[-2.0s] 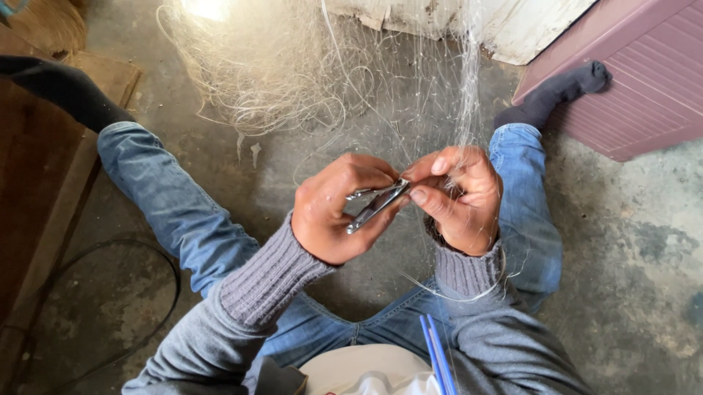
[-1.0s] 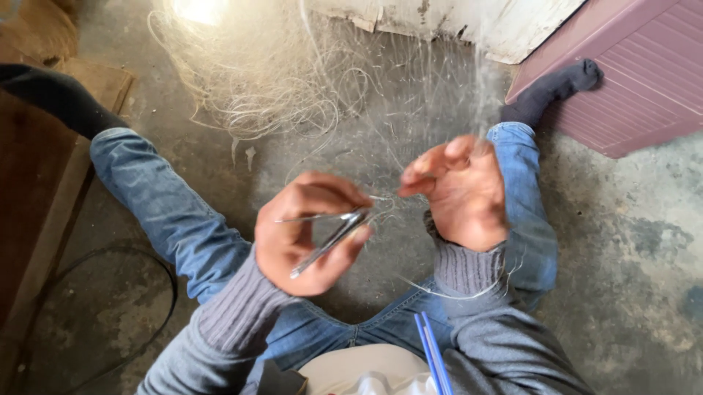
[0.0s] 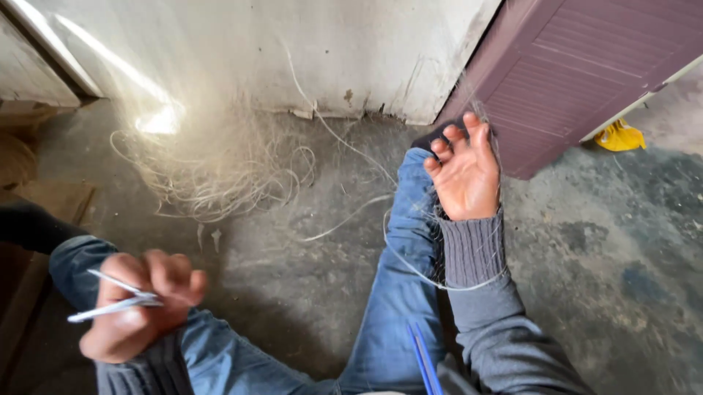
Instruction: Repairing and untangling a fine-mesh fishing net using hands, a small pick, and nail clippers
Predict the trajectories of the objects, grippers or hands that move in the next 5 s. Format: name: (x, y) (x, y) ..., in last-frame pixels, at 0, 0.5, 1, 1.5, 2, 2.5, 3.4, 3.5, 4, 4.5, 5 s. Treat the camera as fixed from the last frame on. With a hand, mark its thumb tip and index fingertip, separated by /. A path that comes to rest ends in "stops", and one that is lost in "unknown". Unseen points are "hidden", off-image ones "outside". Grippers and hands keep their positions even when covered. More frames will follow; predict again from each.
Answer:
metal nail clippers: (119, 302) (333, 328) (331, 338) stops
fine-mesh fishing net: (401, 159) (374, 185) (368, 199) (376, 216) (363, 164) (372, 152) (373, 148) (374, 154) (369, 195) (374, 192) (359, 176)
left hand: (135, 323)/(139, 302) (334, 343)/(326, 327) (345, 251)/(340, 240) (257, 263)/(257, 255) (278, 201)/(287, 202) (355, 197)/(360, 194) (340, 183)/(354, 177) (335, 203)/(349, 202) (304, 260)/(308, 239) (328, 269)/(300, 241) (341, 251)/(303, 229)
right hand: (484, 130)/(469, 119) (451, 169)/(434, 172) (443, 201)/(432, 210) (527, 184)/(416, 177) (473, 192)/(392, 212) (438, 210)/(429, 212) (483, 240)/(428, 241) (494, 243)/(432, 245) (512, 242)/(416, 253) (525, 228)/(415, 239) (479, 224)/(396, 249)

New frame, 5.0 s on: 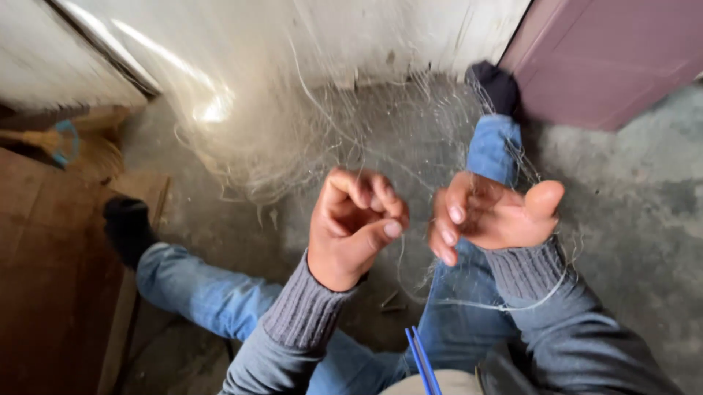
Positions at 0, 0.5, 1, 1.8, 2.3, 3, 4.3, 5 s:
fine-mesh fishing net: (417, 143) (410, 126) (412, 128) (423, 130) (420, 129) (427, 134) (424, 143) (414, 157)
left hand: (401, 224)/(360, 204) (393, 211)/(360, 191) (398, 211)/(372, 190) (397, 218)/(376, 194) (413, 223)/(383, 186) (402, 216)/(380, 179) (402, 217)/(389, 183) (397, 309)/(397, 291)
right hand: (566, 191)/(461, 221) (523, 184)/(446, 204) (530, 191)/(449, 207) (524, 201)/(450, 214) (526, 202)/(452, 216) (533, 190)/(461, 207) (534, 201)/(463, 214) (546, 187)/(483, 204)

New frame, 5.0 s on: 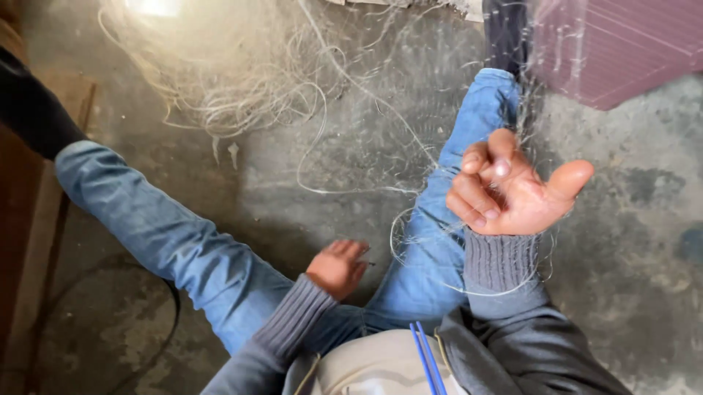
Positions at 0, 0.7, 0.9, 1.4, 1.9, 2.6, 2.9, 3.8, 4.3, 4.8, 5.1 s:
metal nail clippers: (367, 262) (376, 281) (379, 286) (371, 188) (365, 195) (382, 188) (380, 184) (389, 187) (350, 164) (361, 183) (336, 167)
fine-mesh fishing net: (428, 104) (437, 103) (434, 100) (426, 86) (422, 85) (434, 81) (436, 80) (432, 81) (438, 83) (436, 98) (442, 100)
left hand: (365, 265)/(367, 247) (372, 263)/(371, 238) (375, 300)/(392, 279) (371, 209)/(370, 150) (350, 223)/(372, 153) (362, 201)/(392, 135) (355, 197)/(387, 130) (374, 186)/(396, 145) (345, 168)/(339, 139) (410, 185)/(408, 188) (387, 162)/(385, 167)
right hand: (585, 168)/(503, 177) (584, 182)/(496, 188) (576, 180)/(487, 189) (552, 191)/(474, 206) (542, 193)/(466, 207) (541, 197)/(470, 212) (543, 201)/(470, 214) (542, 202)/(470, 215) (550, 201)/(476, 212) (581, 185)/(510, 188) (579, 181)/(508, 179)

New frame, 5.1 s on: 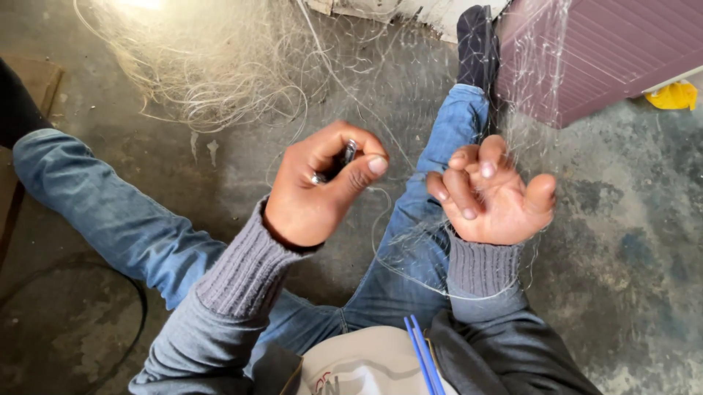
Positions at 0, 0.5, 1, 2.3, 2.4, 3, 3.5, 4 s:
metal nail clippers: (336, 161) (363, 169) (372, 176) (378, 172) (380, 170) (359, 141) (374, 150) (344, 142)
fine-mesh fishing net: (434, 104) (449, 110) (445, 114) (440, 119) (441, 119) (444, 108) (452, 115) (453, 109)
left hand: (383, 159)/(380, 164) (396, 165)/(392, 172) (414, 183)/(411, 182) (412, 169)/(414, 172) (415, 164)/(412, 171) (399, 128)/(389, 145) (413, 143)/(399, 160) (373, 167)/(381, 120)
right hand: (547, 179)/(488, 177) (558, 184)/(510, 177) (555, 188)/(505, 182) (539, 201)/(497, 182) (536, 200)/(491, 179) (547, 187)/(503, 176) (579, 218)/(516, 194) (605, 232)/(516, 188)

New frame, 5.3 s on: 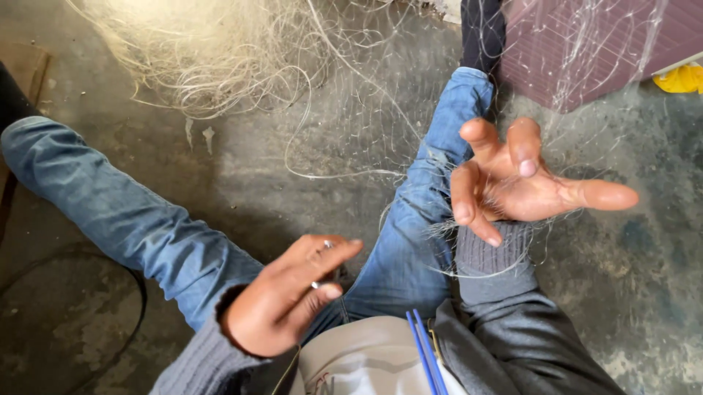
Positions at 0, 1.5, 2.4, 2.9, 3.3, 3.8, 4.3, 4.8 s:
metal nail clippers: (322, 264) (407, 196) (412, 194) (412, 197) (414, 198) (396, 194) (365, 155) (295, 141)
fine-mesh fishing net: (439, 99) (457, 95) stops
left hand: (333, 293)/(355, 245) (399, 205)/(412, 141) (406, 198)/(420, 143) (404, 198)/(424, 145) (408, 198)/(423, 152) (394, 189)/(385, 157) (417, 174)/(414, 124) (370, 142)/(359, 147)
right hand: (632, 198)/(529, 174) (614, 219)/(507, 190) (612, 215)/(502, 189) (609, 215)/(502, 188) (606, 214)/(503, 189) (606, 214)/(503, 191) (624, 199)/(528, 185) (615, 154)/(531, 152)

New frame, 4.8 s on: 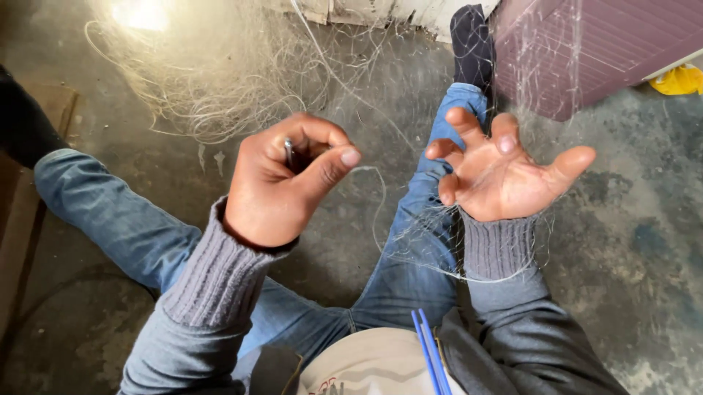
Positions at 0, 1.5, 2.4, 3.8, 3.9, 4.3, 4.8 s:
metal nail clippers: (290, 154) (350, 265) stops
fine-mesh fishing net: (434, 104) (414, 105) (414, 64) (396, 92) (403, 95) (405, 94) (400, 96)
blue plastic netting needle: (431, 352) hidden (387, 133) (323, 131) (328, 139) (320, 145) (323, 144)
left hand: (357, 152)/(347, 157) (462, 377)/(486, 347) (400, 132)/(397, 130) (341, 157)/(356, 151) (342, 164)/(352, 153) (357, 186)/(346, 156) (357, 182)/(346, 156)
right hand: (587, 152)/(508, 154) (541, 150)/(465, 145) (475, 152)/(453, 142) (498, 181)/(458, 178) (505, 184)/(454, 182) (503, 194)/(451, 189) (509, 194)/(455, 189)

